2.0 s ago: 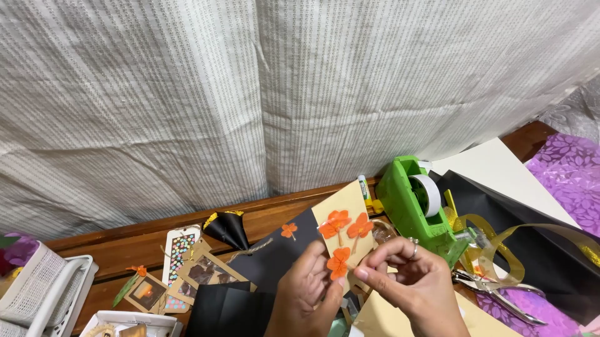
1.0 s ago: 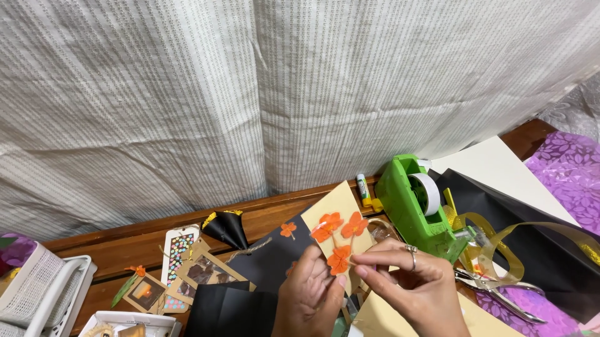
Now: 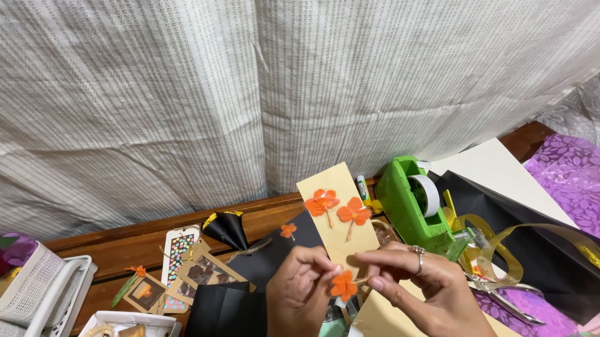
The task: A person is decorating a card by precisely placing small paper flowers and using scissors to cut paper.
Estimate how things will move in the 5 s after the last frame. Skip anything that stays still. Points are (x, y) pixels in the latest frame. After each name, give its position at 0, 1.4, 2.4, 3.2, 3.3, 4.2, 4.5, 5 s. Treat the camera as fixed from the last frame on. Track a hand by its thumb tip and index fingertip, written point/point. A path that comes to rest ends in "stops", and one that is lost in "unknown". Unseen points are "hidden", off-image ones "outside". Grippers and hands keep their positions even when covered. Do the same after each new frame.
tan card with orange flowers: (341, 223) (365, 279) (367, 294) (368, 290) (368, 290) (372, 285) (373, 284) (376, 263)
small orange flower with stem: (343, 286) (409, 259) (373, 285) (367, 291) (365, 292) (366, 290) (367, 289) (360, 273)
left hand: (339, 269)/(333, 271) (357, 296)/(332, 280) (361, 304)/(351, 249) (348, 308)/(353, 249) (352, 310)/(353, 249) (352, 309)/(356, 252) (353, 311)/(357, 252) (353, 292)/(334, 236)
right hand: (370, 282)/(354, 256) (422, 270)/(415, 246) (391, 285)/(387, 277) (386, 291)/(382, 278) (383, 293)/(380, 282) (381, 292)/(379, 278) (377, 288)/(378, 279) (439, 236)/(438, 226)

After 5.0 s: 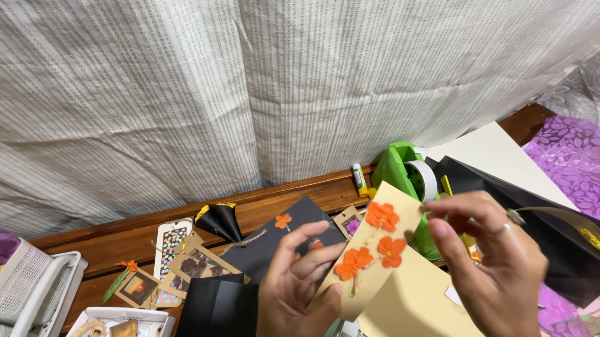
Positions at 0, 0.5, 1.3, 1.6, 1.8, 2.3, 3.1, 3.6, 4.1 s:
tan card with orange flowers: (369, 253) (372, 243) (370, 257) (364, 252) (359, 248) (362, 249) (357, 248) (352, 268) (353, 267)
small orange flower with stem: (353, 263) (351, 256) (359, 276) (356, 271) (350, 265) (350, 267) (348, 260) (344, 285) (346, 283)
left hand: (345, 283)/(326, 226) (345, 284)/(338, 232) (354, 282)/(358, 274) (350, 273)/(347, 292) (340, 266)/(337, 290) (337, 262)/(320, 296) (348, 276)/(352, 260) (347, 272)/(351, 284) (349, 269)/(326, 294)
right hand: (436, 223)/(434, 211) (401, 234)/(396, 249) (396, 244)/(392, 259) (401, 249)/(382, 243) (369, 280)/(363, 266) (358, 279)/(353, 269) (359, 275)/(343, 253) (357, 291)/(340, 271) (357, 300)/(369, 295)

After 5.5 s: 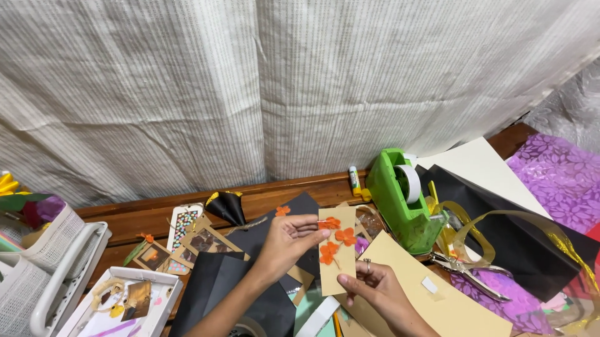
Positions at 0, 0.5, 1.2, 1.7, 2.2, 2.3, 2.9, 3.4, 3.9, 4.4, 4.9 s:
tan card with orange flowers: (337, 250) (333, 258) (340, 262) (344, 266) (345, 269) (344, 269) (354, 255) (361, 255) (362, 251) (343, 225) (337, 231)
small orange flower with stem: (328, 253) (324, 259) (330, 269) (333, 271) (334, 275) (335, 275) (340, 262) (343, 258) (347, 255) (333, 231) (329, 237)
left hand: (328, 234)/(323, 214) (338, 243)/(341, 241) (341, 252)/(346, 244) (342, 249)/(347, 245) (343, 251)/(344, 253) (344, 251)/(328, 264) (354, 277)/(356, 258) (349, 267)/(312, 266) (355, 279)/(351, 277) (344, 250)/(349, 242) (336, 234)/(319, 250)
right hand: (338, 276)/(358, 290) (337, 280)/(339, 289) (346, 266)/(336, 255) (348, 267)/(343, 261) (350, 266)/(343, 264) (351, 264)/(350, 275) (363, 258)/(359, 264) (368, 259)/(363, 259) (372, 253)/(365, 252) (354, 262)/(350, 256) (350, 264)/(349, 261)

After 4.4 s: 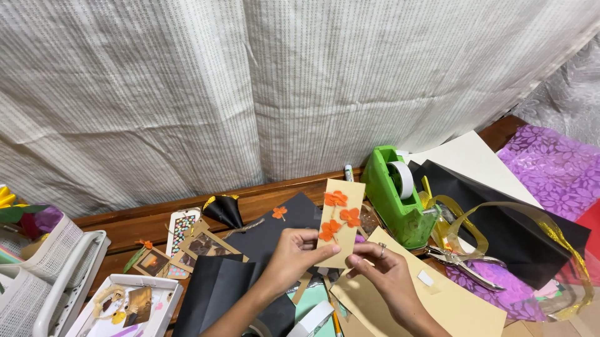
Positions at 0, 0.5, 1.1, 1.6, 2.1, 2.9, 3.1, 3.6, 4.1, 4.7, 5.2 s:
tan card with orange flowers: (339, 223) (333, 229) (347, 250) (346, 251) (340, 242) (329, 226) (326, 228) (322, 227) (329, 232) (349, 216) (316, 222)
small orange flower with stem: (329, 229) (325, 235) (338, 256) (338, 255) (333, 248) (322, 231) (319, 232) (316, 232) (322, 236) (340, 220) (309, 227)
left hand: (340, 247)/(346, 239) (332, 232)/(316, 249) (347, 255)/(343, 267) (347, 256)/(349, 260) (343, 250)/(347, 243) (328, 231)/(334, 223) (328, 231)/(317, 244) (324, 232)/(319, 238) (331, 239)/(331, 232) (306, 216)/(310, 203) (319, 224)/(324, 216)
right hand: (351, 259)/(348, 253) (348, 260)/(347, 258) (346, 264)/(353, 261) (347, 265)/(358, 266) (353, 269)/(351, 250) (344, 262)/(341, 264) (346, 261)/(343, 259) (349, 259)/(342, 256) (349, 258)/(344, 255) (362, 248)/(360, 239) (330, 250)/(329, 242)

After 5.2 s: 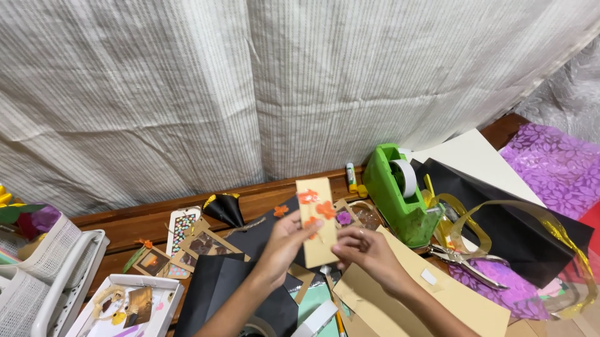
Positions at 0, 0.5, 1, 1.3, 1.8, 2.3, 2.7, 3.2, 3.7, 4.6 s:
tan card with orange flowers: (319, 222) (226, 170) (252, 179) (260, 178) (299, 200) (304, 206) (300, 205) (303, 208) (303, 205) (304, 193)
small orange flower with stem: (311, 227) (228, 184) (248, 191) (255, 190) (293, 212) (297, 218) (295, 217) (296, 218) (295, 217) (298, 202)
small orange flower with stem: (280, 211) (280, 211) (298, 205) (310, 201) (322, 220) (316, 223) (312, 223) (315, 224) (315, 224) (317, 211)
left hand: (322, 224)/(327, 216) (223, 175)/(232, 155) (243, 179)/(253, 160) (250, 180)/(263, 159) (288, 203)/(308, 188) (292, 206)/(313, 191) (291, 207)/(310, 191) (315, 227)/(314, 197) (316, 228)/(312, 198) (305, 214)/(302, 188)
right hand: (333, 250)/(331, 242) (285, 206)/(287, 203) (281, 215)/(285, 207) (310, 207)/(312, 202) (336, 226)/(331, 211) (328, 231)/(330, 222) (326, 229)/(325, 218) (329, 228)/(329, 219) (336, 218)/(330, 212) (323, 217)/(329, 213)

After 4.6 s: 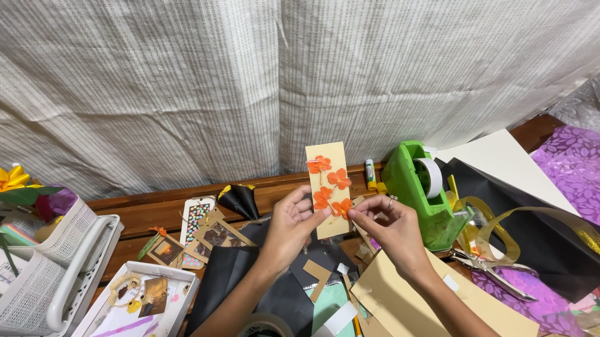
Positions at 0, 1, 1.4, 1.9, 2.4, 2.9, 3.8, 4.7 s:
left hand: (331, 211)/(327, 184) (331, 208)/(332, 189) (331, 211)/(331, 186) (336, 220)/(339, 191) (335, 220)/(337, 190) (339, 213)/(336, 189) (340, 219)/(333, 192) (337, 220)/(330, 191)
right hand: (348, 215)/(354, 211) (352, 210)/(355, 217) (349, 213)/(352, 220) (357, 208)/(358, 214) stops

